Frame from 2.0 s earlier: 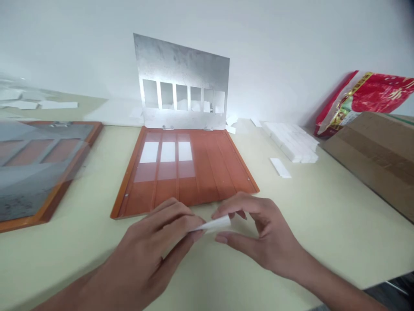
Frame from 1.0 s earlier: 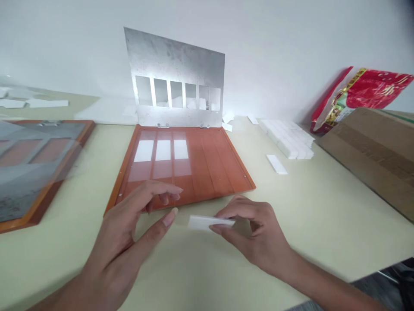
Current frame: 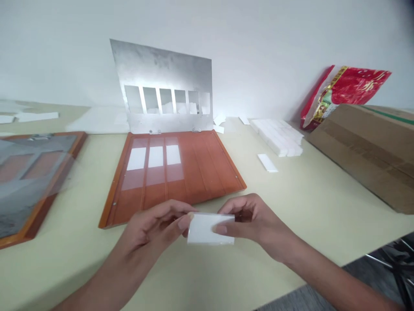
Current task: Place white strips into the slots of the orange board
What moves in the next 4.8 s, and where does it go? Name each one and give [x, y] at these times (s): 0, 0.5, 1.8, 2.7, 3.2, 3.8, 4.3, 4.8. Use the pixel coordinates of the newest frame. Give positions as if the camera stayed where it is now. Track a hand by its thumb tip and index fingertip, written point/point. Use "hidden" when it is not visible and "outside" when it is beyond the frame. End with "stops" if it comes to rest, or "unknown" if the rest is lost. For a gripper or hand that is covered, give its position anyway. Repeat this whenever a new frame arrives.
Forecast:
white strip in clear wrap: [211, 229] [238, 165] hidden hidden hidden hidden hidden hidden
left hand: [193, 218]/[194, 224] [240, 150]/[226, 161] [166, 187]/[168, 186] [160, 160]/[172, 162] [172, 152]/[170, 152] [172, 151]/[166, 147] [173, 152]/[166, 147] [171, 148]/[165, 144]
right hand: [216, 237]/[219, 227] [298, 193]/[291, 199] [198, 143]/[185, 139] [183, 146]/[172, 149] [185, 147]/[178, 144] [185, 157]/[172, 156] [186, 163]/[174, 163] [185, 163]/[175, 163]

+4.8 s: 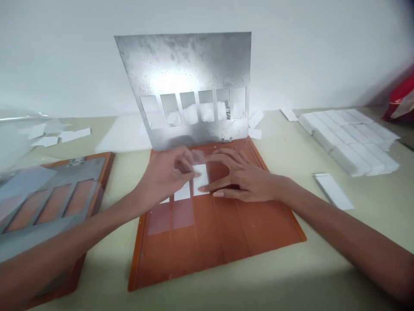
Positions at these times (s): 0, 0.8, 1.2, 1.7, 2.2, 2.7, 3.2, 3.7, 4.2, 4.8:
left hand: [199, 173]/[192, 167] [203, 156]/[196, 157] [204, 161]/[195, 155] [203, 161]/[196, 162] [197, 176]/[202, 181] [192, 178]/[203, 180] unknown

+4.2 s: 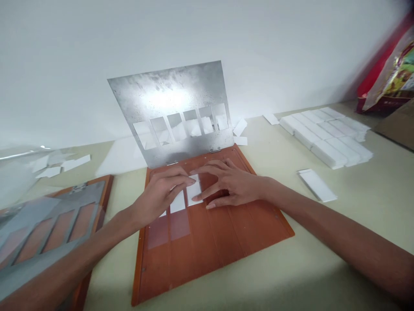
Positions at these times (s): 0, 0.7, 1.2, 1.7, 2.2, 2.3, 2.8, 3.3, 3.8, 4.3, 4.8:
white strip in clear wrap: [193, 190] [193, 190] [193, 190] [193, 190] [193, 190] [195, 198] [224, 216] [199, 217] [206, 234] [208, 242] [208, 248]
left hand: [187, 185]/[196, 185] [182, 189]/[196, 192] [169, 194]/[189, 202] [164, 199]/[189, 200] [197, 192]/[196, 173] [197, 197]/[195, 181] [237, 200]/[224, 198] [212, 198]/[201, 193] [213, 209]/[200, 205] [219, 214]/[207, 215] [221, 224]/[209, 226]
right hand: [211, 209]/[197, 202] [210, 209]/[197, 201] [210, 198]/[197, 198] [210, 190]/[200, 191] [241, 191]/[231, 180] [241, 205]/[241, 187] [218, 212]/[250, 218] [211, 278]/[217, 258] [189, 269]/[260, 267] [185, 256]/[254, 257] [193, 266]/[214, 268]

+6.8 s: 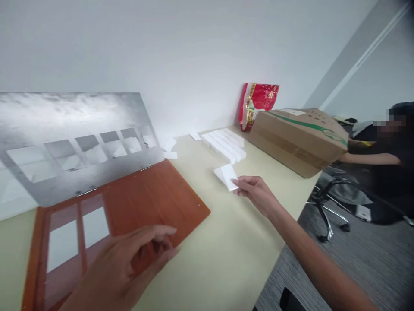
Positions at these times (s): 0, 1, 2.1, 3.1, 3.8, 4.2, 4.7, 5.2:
small stack of white strips: [220, 174] [220, 174] [220, 174] [229, 178] [237, 168] [240, 178] [237, 183] [238, 179]
left hand: [174, 247]/[171, 234] [227, 183]/[223, 192] [230, 167]/[223, 164] [226, 182]/[222, 174] [252, 169]/[246, 147] [244, 186]/[248, 172] [236, 181]/[232, 178] [232, 179]/[227, 176]
right hand: [230, 184]/[233, 188] [234, 189]/[233, 180] [235, 174]/[238, 179] [224, 186]/[228, 174] [232, 171]/[225, 163] [228, 187]/[227, 181] [232, 197]/[230, 193] [242, 183]/[240, 186]

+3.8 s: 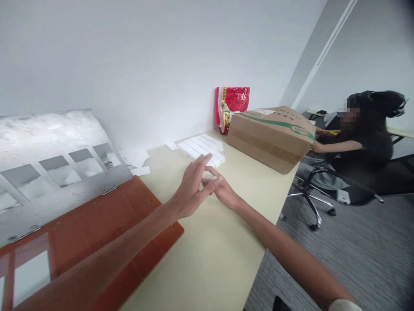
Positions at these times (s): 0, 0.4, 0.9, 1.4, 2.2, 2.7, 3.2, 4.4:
small stack of white strips: [209, 179] [211, 190] [206, 196] [210, 191] [213, 200] [210, 199] [211, 199] [226, 155]
left hand: [220, 179]/[214, 156] [216, 198]/[220, 182] [206, 194]/[204, 191] [204, 192]/[200, 189] [210, 209]/[213, 175] [205, 197]/[205, 173] [205, 202]/[202, 201] [158, 214]/[158, 202]
right hand: [203, 182]/[197, 175] [201, 201]/[201, 193] [201, 214]/[201, 209] [214, 195]/[215, 197] [215, 206]/[213, 203] [214, 204]/[217, 206] [214, 204]/[219, 204] [233, 146]/[232, 149]

